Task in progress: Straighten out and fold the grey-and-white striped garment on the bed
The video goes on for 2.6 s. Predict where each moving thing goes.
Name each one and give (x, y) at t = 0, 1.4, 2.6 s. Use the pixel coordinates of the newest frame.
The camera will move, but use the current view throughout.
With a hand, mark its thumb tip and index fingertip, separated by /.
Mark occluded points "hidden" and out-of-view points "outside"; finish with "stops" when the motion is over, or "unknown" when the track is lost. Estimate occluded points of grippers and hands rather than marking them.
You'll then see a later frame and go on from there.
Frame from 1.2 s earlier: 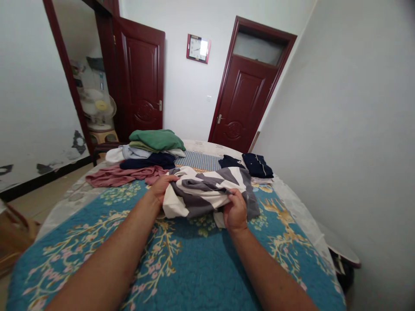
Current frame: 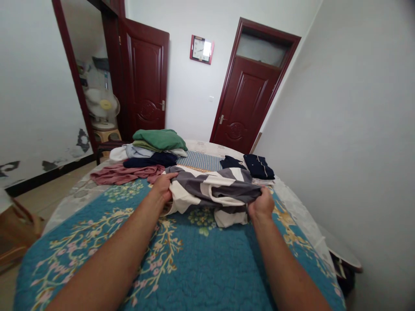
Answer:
grey-and-white striped garment: (214, 192) (212, 189) (223, 198)
left hand: (181, 176)/(181, 171) (186, 174)/(187, 169) (204, 183)/(206, 179)

